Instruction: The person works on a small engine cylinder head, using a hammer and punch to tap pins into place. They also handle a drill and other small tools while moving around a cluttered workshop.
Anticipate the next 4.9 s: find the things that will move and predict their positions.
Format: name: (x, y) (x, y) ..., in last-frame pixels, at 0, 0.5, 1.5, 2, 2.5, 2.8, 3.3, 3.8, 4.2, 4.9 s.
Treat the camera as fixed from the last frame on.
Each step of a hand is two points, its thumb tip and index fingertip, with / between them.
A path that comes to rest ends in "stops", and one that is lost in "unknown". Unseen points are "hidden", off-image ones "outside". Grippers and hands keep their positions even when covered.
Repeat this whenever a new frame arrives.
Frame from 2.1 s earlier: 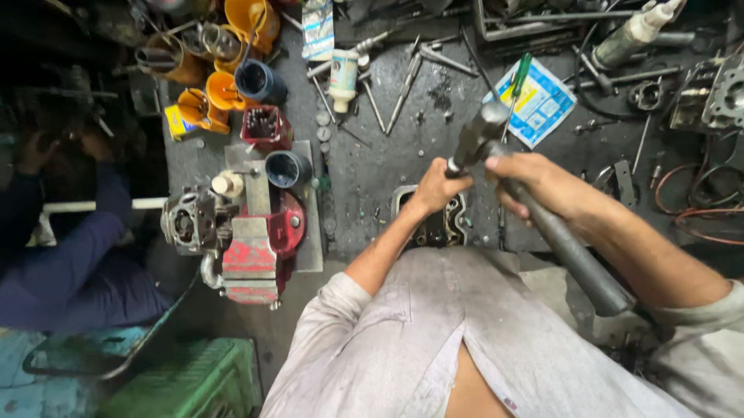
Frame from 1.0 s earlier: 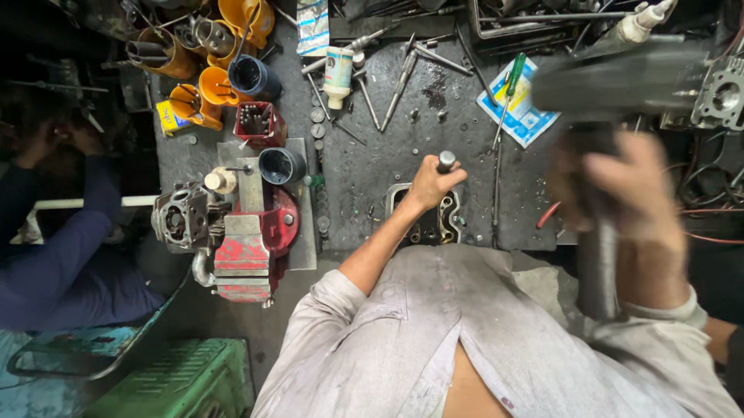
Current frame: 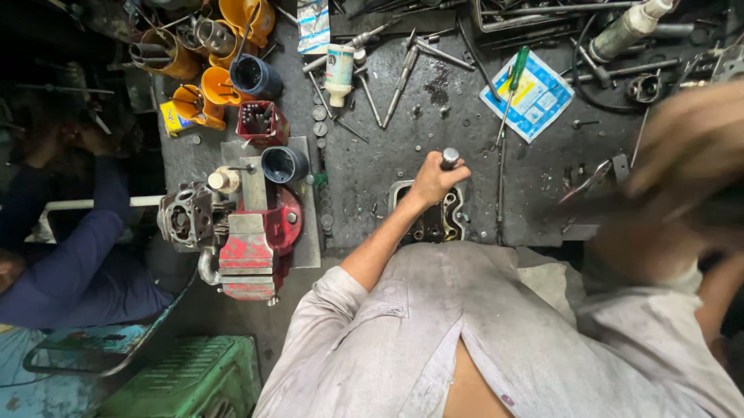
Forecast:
steel hammer with dark handle: (674, 211) (530, 204) (534, 204) (620, 107) (581, 167) (662, 108) (544, 181) (528, 189) (561, 189) (524, 202)
right hand: (624, 169)/(592, 165) (490, 163)/(484, 185) (506, 168)/(498, 191) (568, 121)/(553, 121) (581, 164)/(547, 181) (692, 110)/(634, 111) (541, 148)/(522, 171) (508, 145)/(502, 174) (564, 162)/(537, 185) (496, 159)/(487, 188)

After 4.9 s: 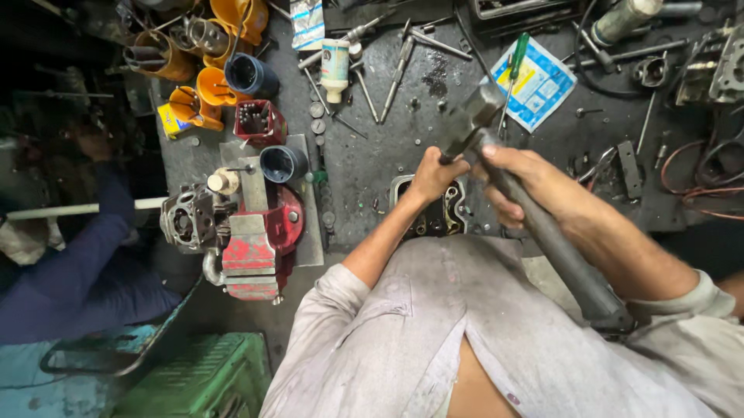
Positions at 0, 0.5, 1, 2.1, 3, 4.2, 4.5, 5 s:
steel hammer with dark handle: (523, 200) (605, 123) (551, 184) (628, 122) (631, 117) (525, 205) (661, 248) (522, 210)
right hand: (494, 157)/(486, 186) (580, 117)/(549, 152) (546, 153)/(521, 181) (625, 128)/(596, 122) (644, 107)/(615, 114) (492, 160)/(487, 195) (640, 190)/(593, 190) (483, 157)/(481, 191)

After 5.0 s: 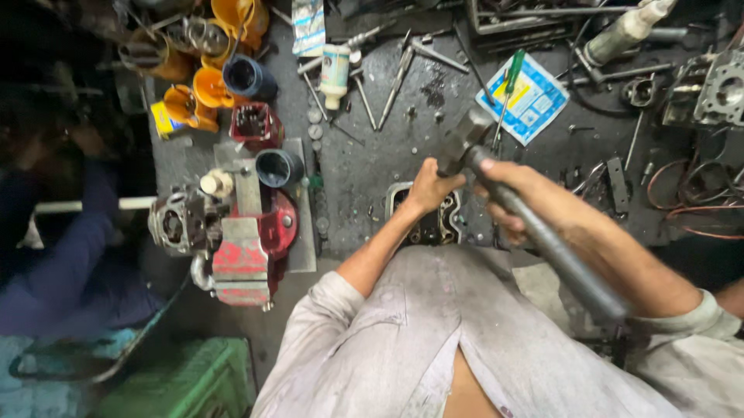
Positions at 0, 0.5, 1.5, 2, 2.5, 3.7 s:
steel hammer with dark handle: (523, 211) (651, 117) (639, 146) (571, 175) (506, 200) (580, 169)
cylindrical steel punch: (443, 173) (449, 159) stops
right hand: (484, 157)/(481, 191) (685, 127)/(650, 108) (618, 121)/(588, 153) (571, 169)/(543, 191) (485, 151)/(493, 190) (567, 166)/(544, 182)

